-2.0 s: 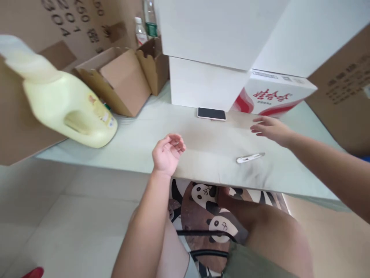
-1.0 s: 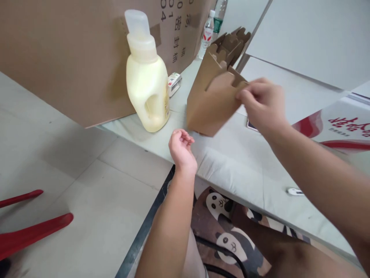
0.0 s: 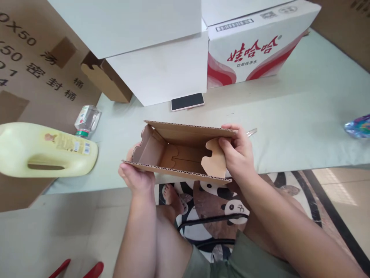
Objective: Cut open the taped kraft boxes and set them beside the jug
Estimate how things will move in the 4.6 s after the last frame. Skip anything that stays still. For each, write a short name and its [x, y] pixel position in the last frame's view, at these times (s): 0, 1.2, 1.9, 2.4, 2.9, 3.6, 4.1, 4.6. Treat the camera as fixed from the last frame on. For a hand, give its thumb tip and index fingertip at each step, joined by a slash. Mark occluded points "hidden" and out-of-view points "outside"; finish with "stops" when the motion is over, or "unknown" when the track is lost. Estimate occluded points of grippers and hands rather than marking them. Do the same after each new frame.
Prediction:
kraft cardboard box: [180, 153] [168, 147] [195, 141] [174, 166] [170, 170] [164, 169] [160, 172] [164, 163]
white utility knife: [251, 133] [251, 133] [251, 133] [251, 133] [221, 136] [229, 178] [209, 190] [228, 139]
left hand: [120, 164]/[142, 147] [125, 151]/[130, 144] [184, 160]/[183, 173] [139, 158]/[147, 144] [143, 160]/[149, 145] [153, 161]/[157, 145] [154, 162]/[159, 148] [140, 152]/[144, 143]
right hand: [219, 137]/[219, 130] [213, 142]/[206, 139] [221, 152]/[208, 139] [208, 158]/[194, 150] [216, 146]/[216, 147] [221, 182]/[231, 187] [209, 190]/[206, 202] [231, 150]/[227, 145]

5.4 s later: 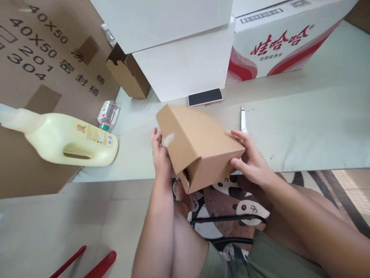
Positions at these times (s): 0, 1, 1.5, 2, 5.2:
kraft cardboard box: [198, 147] [206, 132] [210, 135] [207, 150] [325, 56]
left hand: [170, 141]/[167, 133] [173, 142]/[167, 129] [171, 140]/[169, 135] [171, 143]/[170, 144] [151, 139]/[159, 144]
right hand: [228, 159]/[228, 133] [230, 148]/[243, 125] [257, 133]/[250, 134] [251, 133]/[248, 131] unknown

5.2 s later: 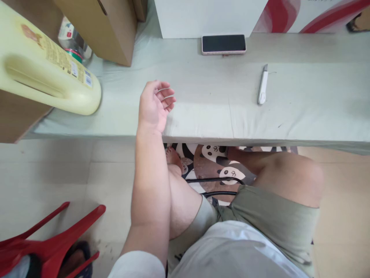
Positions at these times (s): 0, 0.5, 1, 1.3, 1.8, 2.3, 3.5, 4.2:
kraft cardboard box: [104, 29] [104, 29] [104, 29] [104, 29] outside hidden [238, 108] [224, 87]
left hand: [157, 75]/[166, 87] [154, 70]/[166, 85] [153, 74]/[162, 85] [147, 72]/[159, 81] [129, 77]/[138, 82] [126, 57]/[130, 64] [209, 66]/[188, 61] [164, 70]/[166, 68]

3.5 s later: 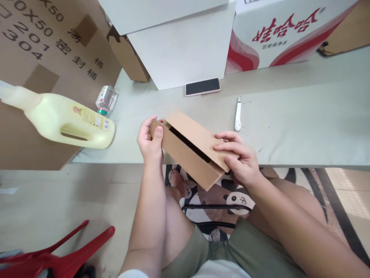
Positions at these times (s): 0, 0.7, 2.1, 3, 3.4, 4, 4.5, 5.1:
kraft cardboard box: [190, 149] [186, 130] [186, 144] [195, 146] [209, 157] [207, 157] [208, 158] [212, 156]
white utility knife: [238, 114] [238, 114] [238, 114] [230, 121] [223, 128] [211, 144] [215, 148] [252, 151]
left hand: [161, 125]/[156, 118] [144, 123]/[149, 119] [161, 125]/[158, 117] [167, 127]/[167, 118] [181, 131]/[184, 122] [184, 129]/[188, 124] [183, 129]/[187, 123] [181, 128]/[184, 122]
right hand: [224, 157]/[214, 150] [231, 144]/[212, 126] [233, 127]/[233, 120] [237, 123]/[225, 120] unknown

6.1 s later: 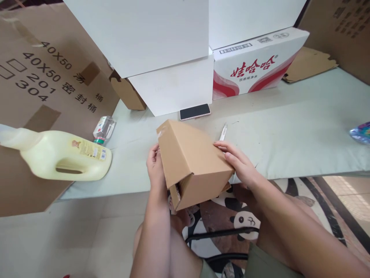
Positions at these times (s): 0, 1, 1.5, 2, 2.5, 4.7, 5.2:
kraft cardboard box: [194, 164] [195, 157] [194, 158] [193, 157] [192, 156] [181, 168] [187, 167]
left hand: [166, 147]/[163, 146] [171, 151]/[173, 152] [171, 152]/[169, 151] [169, 153]/[165, 151] [168, 152]/[164, 151] unknown
right hand: [223, 152]/[213, 147] [215, 158]/[210, 148] [217, 157]/[212, 148] [217, 157]/[214, 147] [218, 154]/[219, 140] [223, 147]/[221, 141] unknown

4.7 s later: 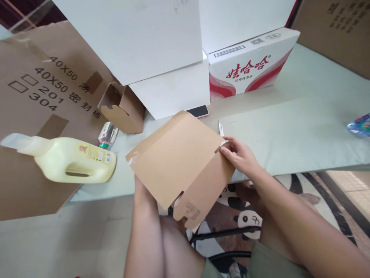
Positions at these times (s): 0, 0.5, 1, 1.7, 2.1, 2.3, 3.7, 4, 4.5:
kraft cardboard box: [182, 168] [188, 168] [193, 167] [196, 150] outside hidden hidden [294, 53] [294, 53]
kraft cardboard box: [123, 108] [123, 108] [123, 108] [123, 108] [123, 108] [123, 108] [132, 128] [186, 173] [184, 170]

